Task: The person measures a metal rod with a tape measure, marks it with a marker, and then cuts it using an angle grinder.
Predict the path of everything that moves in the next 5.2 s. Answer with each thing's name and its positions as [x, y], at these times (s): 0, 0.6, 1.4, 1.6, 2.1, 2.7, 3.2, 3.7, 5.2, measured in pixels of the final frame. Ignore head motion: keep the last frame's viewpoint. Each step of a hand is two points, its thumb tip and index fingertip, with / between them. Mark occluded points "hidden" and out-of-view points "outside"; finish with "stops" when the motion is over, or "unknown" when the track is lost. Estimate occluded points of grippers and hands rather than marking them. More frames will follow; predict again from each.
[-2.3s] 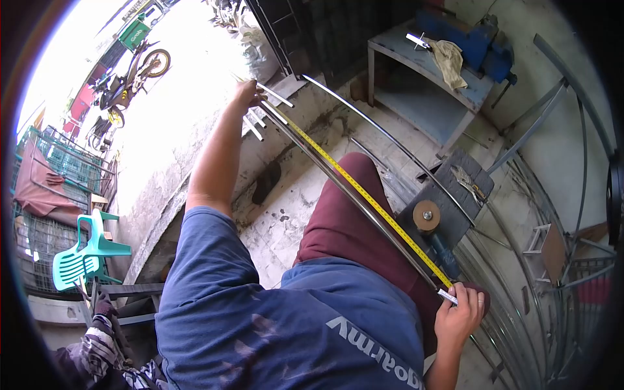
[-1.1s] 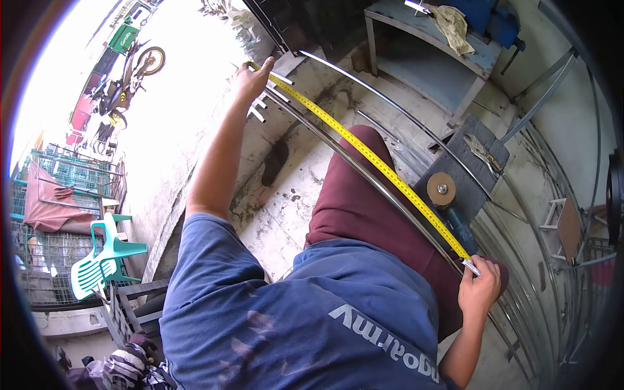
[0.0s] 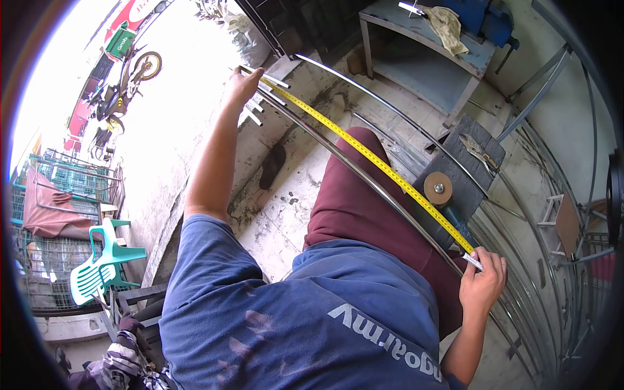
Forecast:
yellow tape measure: [372, 157] [373, 158] [388, 193] [394, 199] [420, 227] [400, 210] [437, 241] [432, 227] [420, 211]
white marker pen: [473, 261] [474, 262] [462, 268] [464, 269] [472, 280] [473, 284] [478, 289] [480, 282] [487, 291]
left hand: [260, 70]/[238, 68] [261, 71]/[239, 69] [285, 77]/[278, 70] [324, 105]/[325, 91] [415, 234]/[432, 216] [446, 265]/[449, 255] [424, 239]/[429, 230] [371, 183]/[383, 173] [357, 152]/[357, 145]
right hand: [477, 255]/[481, 249] [477, 255]/[481, 250] [463, 268]/[465, 261] [465, 270]/[467, 264] [473, 280]/[474, 274] [474, 287]/[476, 280] [479, 293]/[482, 285] [480, 284]/[482, 277] [488, 292]/[490, 285]

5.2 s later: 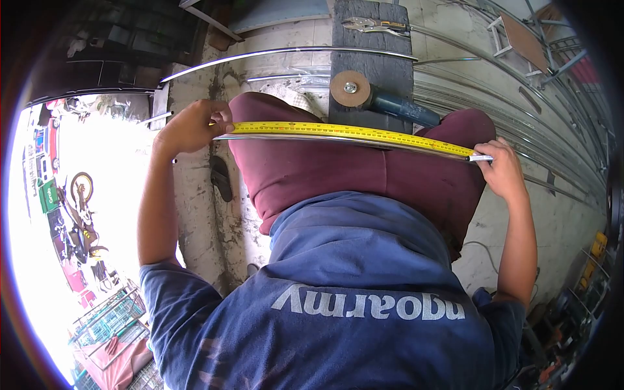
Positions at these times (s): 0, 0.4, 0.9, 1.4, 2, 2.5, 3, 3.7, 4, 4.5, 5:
yellow tape measure: [331, 130] [330, 129] [321, 126] [343, 126] [344, 127] [333, 124] [335, 125] [345, 128] [365, 132] [369, 132] [343, 128]
white marker pen: [480, 158] [483, 158] [484, 158] [461, 151] [466, 152] [469, 151] [478, 167] [477, 185] [496, 353] [521, 256] [522, 200]
left hand: [230, 128]/[227, 122] [231, 130]/[225, 127] [253, 127]/[247, 123] [330, 129]/[322, 121] [304, 126]/[296, 122] [257, 121]/[253, 118] [261, 123]/[257, 118] [304, 126]/[302, 120] [307, 126]/[306, 128] [319, 124]/[319, 124] [322, 127]/[323, 125]
right hand: [482, 158]/[478, 150] [483, 158]/[480, 149] [482, 160]/[481, 148] [465, 150]/[458, 136] [471, 151]/[466, 143] [472, 149]/[469, 141] [476, 170]/[479, 147] [469, 202]/[477, 176] [511, 366]/[532, 328] [486, 382]/[503, 347] [529, 195]/[532, 209]

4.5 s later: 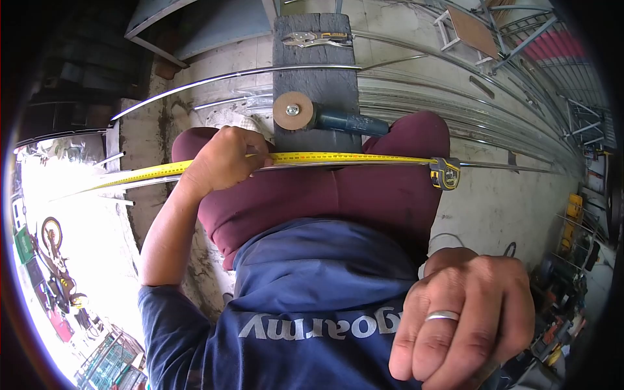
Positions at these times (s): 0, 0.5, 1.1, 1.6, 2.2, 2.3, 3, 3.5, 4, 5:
yellow tape measure: [314, 157] [287, 157] [297, 166] [295, 168] [298, 168] [298, 168] [299, 169] [297, 169] [297, 169] [301, 121]
white marker pen: [480, 283] [480, 215] [347, 190] [334, 199] [331, 202] [331, 202] [328, 203] [327, 203] [332, 206] [461, 194]
long shiny metal rod: [324, 164] [303, 165] [306, 174] [295, 178] [296, 178] [296, 179] [296, 179] [295, 180] [295, 180] [312, 172]
left hand: [262, 158]/[262, 157] [266, 160]/[266, 157] [269, 170]/[267, 162] [274, 172]/[268, 165] [278, 173]/[275, 162] [276, 173]/[273, 163] [274, 172]/[272, 164] [275, 173]/[272, 165] [274, 173]/[271, 165] [139, 113]/[135, 109]
right hand: outside/[468, 371] [487, 211]/[492, 221] [307, 189]/[321, 184] [303, 185]/[313, 182] [303, 186]/[314, 184] [302, 185]/[313, 182] [302, 187]/[312, 182] [301, 187]/[317, 187] [303, 190]/[314, 186] [437, 186]/[467, 172]

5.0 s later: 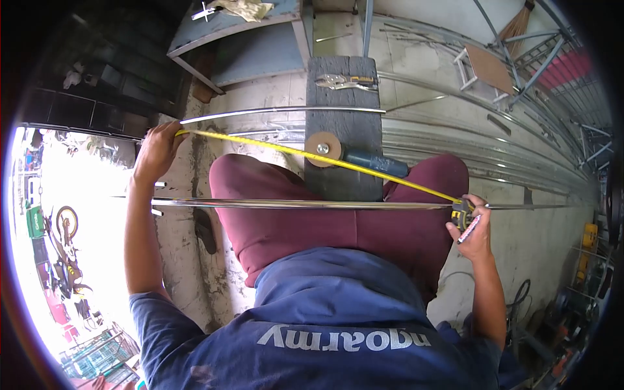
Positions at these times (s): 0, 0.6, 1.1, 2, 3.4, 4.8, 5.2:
yellow tape measure: [331, 161] [413, 56] [373, 47] [384, 141] [370, 151] [390, 64] [367, 42]
white marker pen: [469, 229] [400, 67] [364, 37] [415, 95] [418, 113] [275, 7] outside
left hand: [186, 133]/[182, 129] outside [307, 43]/[319, 56] [339, 99]/[335, 82] [358, 118]/[363, 116] [274, 13]/[273, 15] [348, 34]/[341, 40]
right hand: [448, 222]/[475, 209] [411, 83]/[426, 48] [363, 61]/[380, 26] [437, 75]/[366, 78] [384, 91]/[339, 72] [396, 61]/[384, 59] [361, 63]/[373, 28]

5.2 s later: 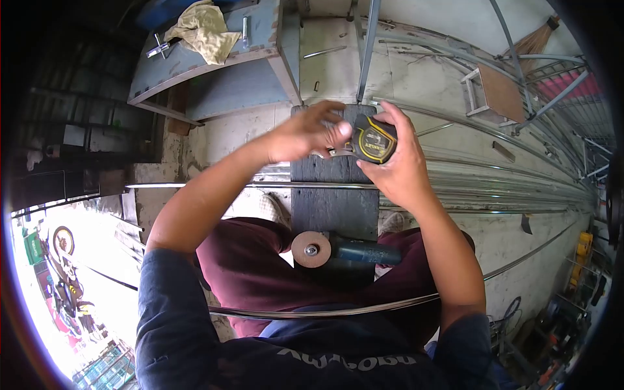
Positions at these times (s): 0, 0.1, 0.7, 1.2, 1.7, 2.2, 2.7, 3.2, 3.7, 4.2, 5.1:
yellow tape measure: [373, 139] [352, 132] [254, 30] [247, 37] hidden hidden hidden hidden hidden hidden hidden
long shiny metal rod: [336, 313] [336, 313] [336, 313] [336, 313] [321, 304] [328, 242] [361, 166] [344, 159] [313, 158] [329, 167] [328, 175]
left hand: [346, 118]/[334, 105] [362, 136]/[342, 113] [245, 23]/[233, 29] [236, 123]/[226, 97] [173, 310]/[169, 300] [168, 271]/[151, 264] [244, 187]/[219, 186] [261, 172]/[238, 167] [235, 177]/[219, 168] [239, 204]/[226, 173] [228, 191]/[223, 177]
right hand: [361, 160]/[384, 103] [341, 155]/[363, 90] [421, 199]/[439, 163] outside outside [425, 279]/[433, 276] [454, 197]/[460, 187] [448, 182]/[457, 178] [443, 182]/[451, 182] [449, 186]/[459, 186] [449, 194]/[460, 191]

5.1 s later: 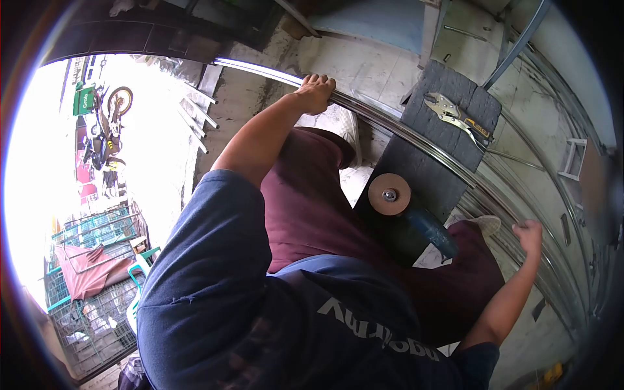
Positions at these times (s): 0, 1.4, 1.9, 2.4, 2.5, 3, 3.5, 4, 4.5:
long shiny metal rod: [424, 140] [422, 135] [446, 157] [449, 152] [452, 150] [452, 147] [448, 145] [440, 143] [429, 133]
blue angle grinder: [412, 214] [412, 214] [412, 214] [412, 214] [412, 214] [412, 214] [412, 214] [427, 214] [524, 270]
left hand: [328, 101]/[330, 87] [314, 90]/[327, 82] [332, 107]/[340, 86] [334, 93]/[342, 90] [337, 90]/[345, 86] [337, 90]/[347, 84] [340, 100]/[349, 71] [394, 133]/[403, 96] [468, 186]/[474, 158]
right hand: [516, 227]/[526, 232] [513, 220]/[524, 209] [465, 241]/[481, 227] [523, 213]/[520, 208] [524, 211]/[521, 207] [526, 210]/[523, 204] [499, 194]/[495, 192] [426, 231]/[442, 207] [529, 265]/[534, 247]

